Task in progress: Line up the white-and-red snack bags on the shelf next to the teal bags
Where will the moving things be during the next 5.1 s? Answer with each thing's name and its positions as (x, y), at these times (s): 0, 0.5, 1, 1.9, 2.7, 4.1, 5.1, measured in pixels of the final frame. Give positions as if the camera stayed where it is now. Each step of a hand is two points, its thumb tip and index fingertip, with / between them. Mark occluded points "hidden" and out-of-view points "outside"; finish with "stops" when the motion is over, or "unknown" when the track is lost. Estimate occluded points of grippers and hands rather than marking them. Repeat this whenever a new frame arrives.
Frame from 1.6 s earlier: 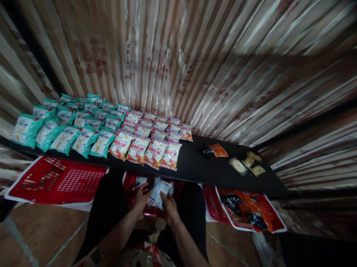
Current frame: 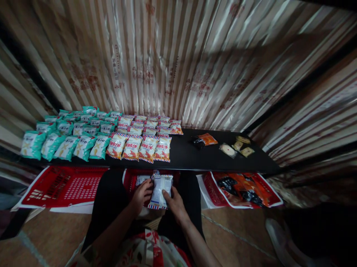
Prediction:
white-and-red snack bag: (161, 191) (165, 189) (168, 189) (171, 183) (167, 187) (165, 185) (171, 177)
left hand: (149, 182)/(151, 180) (153, 180)/(156, 178) (166, 183)/(166, 179) (168, 181)/(164, 175) (166, 182)/(167, 183) (164, 183)/(166, 180) (168, 182)/(168, 176)
right hand: (164, 191)/(166, 185) (170, 191)/(172, 182) (172, 190)/(174, 181) (176, 187)/(177, 176) unknown

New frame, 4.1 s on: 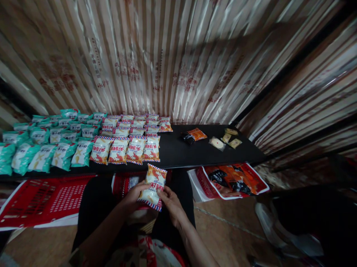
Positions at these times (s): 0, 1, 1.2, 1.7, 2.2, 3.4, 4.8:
white-and-red snack bag: (153, 187) (159, 179) (159, 177) (155, 177) (158, 180) (173, 153) (170, 129)
left hand: (152, 185)/(155, 182) (155, 184)/(156, 177) (157, 186)/(155, 176) (153, 180)/(151, 174) (156, 179)/(157, 173) (168, 164)/(169, 154) (172, 132)/(169, 132)
right hand: (159, 189)/(158, 187) (160, 182)/(159, 184) (161, 181)/(158, 183) (161, 184)/(160, 190) (166, 182)/(164, 172) (180, 151)/(178, 151) (173, 131)/(175, 128)

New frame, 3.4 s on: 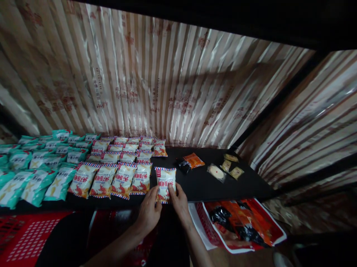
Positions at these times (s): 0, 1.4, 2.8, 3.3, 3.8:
white-and-red snack bag: (165, 184) (163, 154) stops
left hand: (157, 201)/(159, 187) (164, 159)/(161, 157) unknown
right hand: (171, 185)/(170, 182) (166, 157)/(169, 153) (163, 159)/(163, 155) (165, 164)/(169, 159) (165, 175)/(167, 168)

